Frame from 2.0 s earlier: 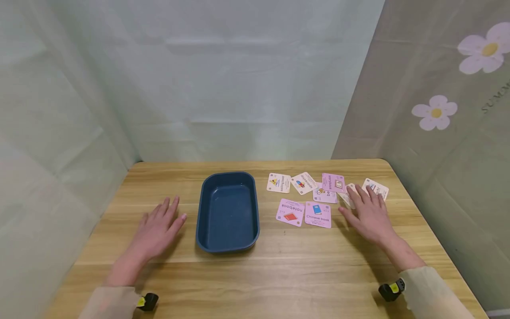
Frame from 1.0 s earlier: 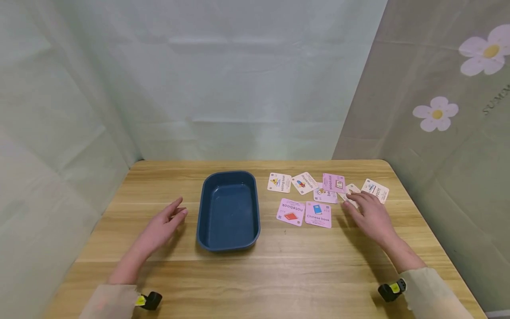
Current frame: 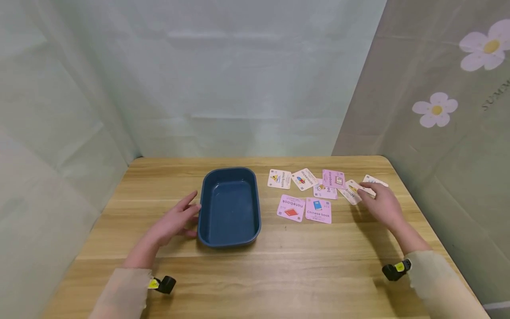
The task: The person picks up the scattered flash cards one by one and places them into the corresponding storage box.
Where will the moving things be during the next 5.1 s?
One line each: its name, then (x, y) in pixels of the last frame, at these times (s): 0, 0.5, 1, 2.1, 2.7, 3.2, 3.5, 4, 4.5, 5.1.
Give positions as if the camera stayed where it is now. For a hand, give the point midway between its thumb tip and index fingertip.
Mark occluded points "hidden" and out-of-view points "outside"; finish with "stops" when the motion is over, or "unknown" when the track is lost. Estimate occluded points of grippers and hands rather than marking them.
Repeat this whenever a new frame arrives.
right hand: (352, 187) (362, 180) (369, 179) (371, 186) stops

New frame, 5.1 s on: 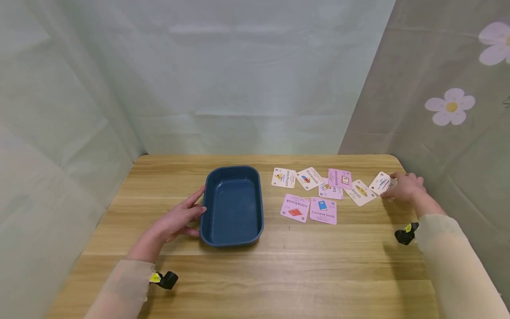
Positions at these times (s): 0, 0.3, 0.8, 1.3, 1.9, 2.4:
white yacht flash card: (383, 185) (386, 187) (387, 189) (387, 185) (367, 178) (337, 180)
right hand: (381, 186) (386, 182) (388, 181) (388, 177) (369, 168) (337, 172)

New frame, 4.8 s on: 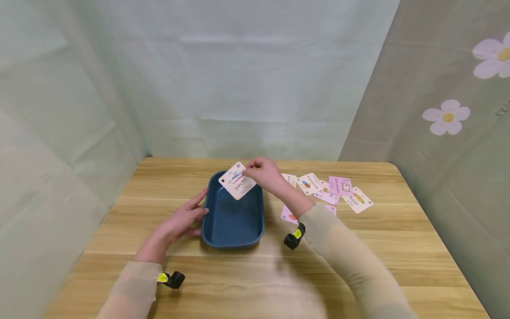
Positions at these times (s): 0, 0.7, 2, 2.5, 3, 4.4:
white yacht flash card: (237, 181) (231, 186) (232, 207) (234, 208) stops
right hand: (235, 172) (227, 177) (224, 199) (224, 196) (223, 191) (253, 177)

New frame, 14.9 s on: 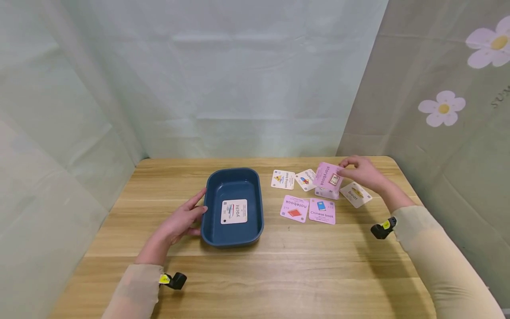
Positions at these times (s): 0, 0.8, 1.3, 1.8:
pink storybook flash card: (328, 176) (322, 175) (315, 173) (304, 174)
right hand: (331, 171) (324, 171) (318, 170) (307, 171)

